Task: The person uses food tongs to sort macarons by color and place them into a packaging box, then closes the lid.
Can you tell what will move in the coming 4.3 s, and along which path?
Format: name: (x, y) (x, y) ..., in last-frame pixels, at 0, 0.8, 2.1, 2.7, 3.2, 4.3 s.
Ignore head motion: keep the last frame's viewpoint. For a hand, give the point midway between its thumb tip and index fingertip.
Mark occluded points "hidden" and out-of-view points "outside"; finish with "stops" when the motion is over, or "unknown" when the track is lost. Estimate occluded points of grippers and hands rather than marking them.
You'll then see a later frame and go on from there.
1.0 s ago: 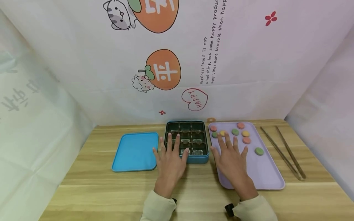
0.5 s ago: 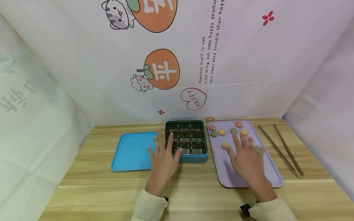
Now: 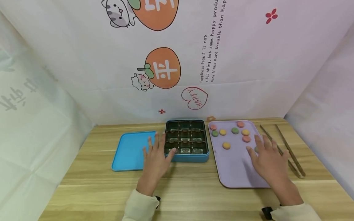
metal food tongs: (285, 151) (285, 151) (283, 150) (284, 151) (285, 148) (276, 160)
right hand: (255, 141) (293, 148) (287, 146) (291, 152) (295, 150) (290, 167)

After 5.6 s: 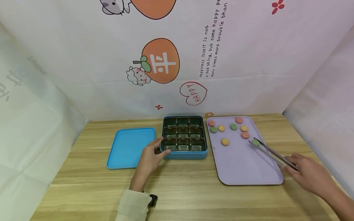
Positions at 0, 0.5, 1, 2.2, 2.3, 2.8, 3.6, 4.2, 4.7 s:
metal food tongs: (277, 157) (268, 151) (250, 145) (199, 150) (196, 150) (191, 150) (190, 150) (190, 150) (194, 149)
green macaron: (256, 142) (246, 137) (229, 132) (178, 142) (176, 142) (171, 143) (171, 148) stops
right hand: (286, 164) (277, 159) (261, 154) (208, 155) (206, 154) (200, 153) (199, 153) (199, 154) (202, 152)

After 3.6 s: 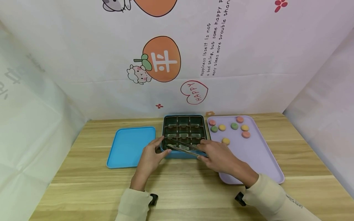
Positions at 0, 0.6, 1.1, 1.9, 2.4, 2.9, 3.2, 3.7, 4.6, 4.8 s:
metal food tongs: (191, 150) (191, 150) (195, 149) (213, 140) (227, 136) (232, 137) stops
right hand: (200, 153) (200, 153) (203, 152) (223, 147) (238, 146) (242, 146) (242, 147) (239, 146) stops

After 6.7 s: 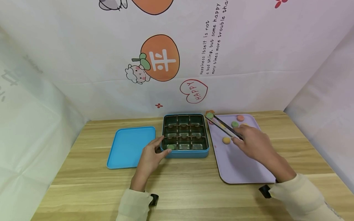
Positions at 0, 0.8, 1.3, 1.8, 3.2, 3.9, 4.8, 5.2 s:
metal food tongs: (228, 130) (206, 136) (193, 139) (190, 139) (192, 139) (197, 140) (230, 137) (243, 137)
green macaron: (210, 115) (188, 125) (175, 129) (173, 130) (170, 135) stops
right hand: (235, 135) (216, 142) (201, 141) (198, 141) (199, 143) (207, 144) (239, 148) (251, 148)

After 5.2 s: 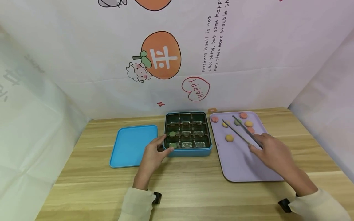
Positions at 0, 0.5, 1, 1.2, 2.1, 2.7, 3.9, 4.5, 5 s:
metal food tongs: (246, 135) (250, 132) (249, 132) (250, 133) (250, 133) (250, 132) (222, 128) (200, 130) (190, 128)
green macaron: (238, 122) (238, 122) (238, 122) (238, 122) (237, 122) (236, 120) (206, 116) (185, 120) (175, 119)
right hand: (255, 146) (258, 144) (255, 141) (256, 141) (257, 144) (257, 142) (229, 135) (209, 135) (197, 133)

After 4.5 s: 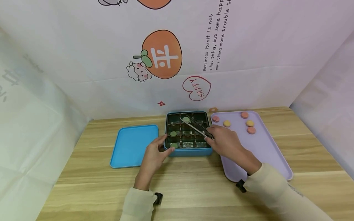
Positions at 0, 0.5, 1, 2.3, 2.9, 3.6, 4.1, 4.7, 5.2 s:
metal food tongs: (201, 130) (191, 128) (189, 127) (189, 127) (196, 129) (213, 131) (231, 135) (244, 142) (248, 148)
green macaron: (186, 120) (177, 119) (175, 119) (174, 123) stops
right hand: (210, 135) (199, 133) (196, 131) (196, 131) (206, 133) (226, 142) (244, 148) (254, 152) (257, 156)

